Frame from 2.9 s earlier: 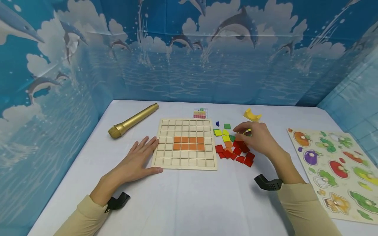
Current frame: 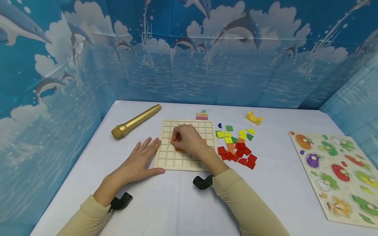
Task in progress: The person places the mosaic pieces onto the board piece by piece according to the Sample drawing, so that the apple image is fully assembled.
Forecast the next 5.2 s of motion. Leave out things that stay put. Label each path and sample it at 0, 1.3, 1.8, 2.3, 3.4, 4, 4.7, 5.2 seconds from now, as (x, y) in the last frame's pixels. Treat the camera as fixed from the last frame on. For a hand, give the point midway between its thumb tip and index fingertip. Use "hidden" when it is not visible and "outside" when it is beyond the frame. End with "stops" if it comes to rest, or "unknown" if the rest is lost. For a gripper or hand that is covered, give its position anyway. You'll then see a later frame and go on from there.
red square tile: (221, 150) hidden (221, 150) (221, 148) (203, 155) stops
right hand: (180, 142) (213, 145) (223, 151) (224, 150) (207, 158) (223, 150) (233, 155) (230, 149)

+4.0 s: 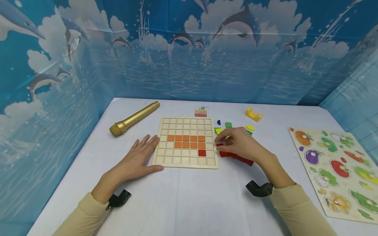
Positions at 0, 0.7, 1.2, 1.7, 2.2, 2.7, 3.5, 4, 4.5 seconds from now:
red square tile: hidden (227, 150) (224, 145) (206, 147) (194, 151) stops
red square tile: (239, 143) (239, 143) (239, 143) (239, 143) (239, 143) (239, 143) (239, 143) (239, 141) (230, 140)
right hand: (221, 147) (231, 152) (228, 147) (210, 149) (198, 153) (204, 148) (246, 137) (245, 141) (235, 142)

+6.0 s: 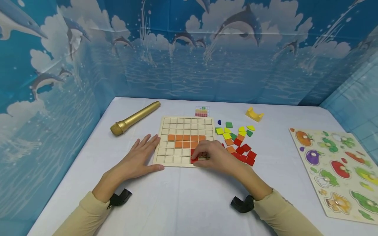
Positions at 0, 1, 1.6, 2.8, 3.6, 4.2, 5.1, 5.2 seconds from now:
orange square tile: (229, 142) (229, 142) (228, 142) (188, 139) (171, 144) stops
right hand: (199, 162) (234, 143) (232, 143) (194, 140) (176, 146) (193, 142) (229, 137) (229, 137)

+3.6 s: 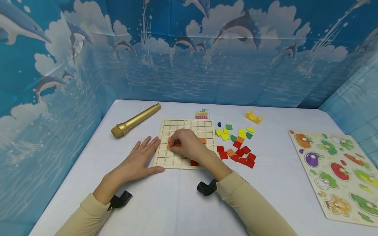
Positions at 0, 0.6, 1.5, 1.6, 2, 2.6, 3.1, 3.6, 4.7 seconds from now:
yellow square tile: (225, 137) (225, 137) (224, 138) (224, 138) (224, 139) (206, 133) (194, 134) stops
right hand: (177, 148) (193, 144) (229, 139) (229, 139) (228, 140) (211, 135) (199, 134) (204, 132) (223, 131)

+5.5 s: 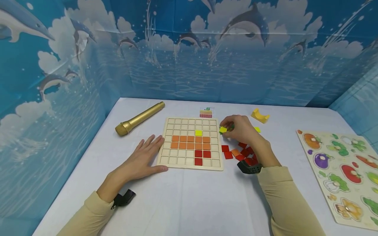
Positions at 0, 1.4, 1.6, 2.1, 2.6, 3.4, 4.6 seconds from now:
yellow square tile: (223, 130) (176, 133) stops
yellow quarter-circle tile: hidden (232, 131) (232, 131) (232, 131) (231, 131) (230, 130) (206, 134)
right hand: (227, 131) (181, 132) (181, 132) (201, 125) (229, 127) (234, 131) (211, 134)

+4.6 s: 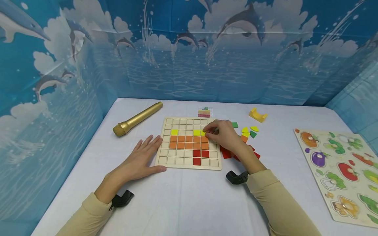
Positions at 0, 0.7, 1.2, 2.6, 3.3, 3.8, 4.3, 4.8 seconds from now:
green square tile: (221, 131) (221, 131) (221, 131) (190, 127) stops
green square tile: (234, 125) (234, 125) (234, 125) (234, 125) (235, 124) (235, 123) (234, 124) (216, 121)
right hand: (210, 133) (223, 125) (226, 131) (194, 128) (216, 125) (237, 123) (236, 124) (219, 121)

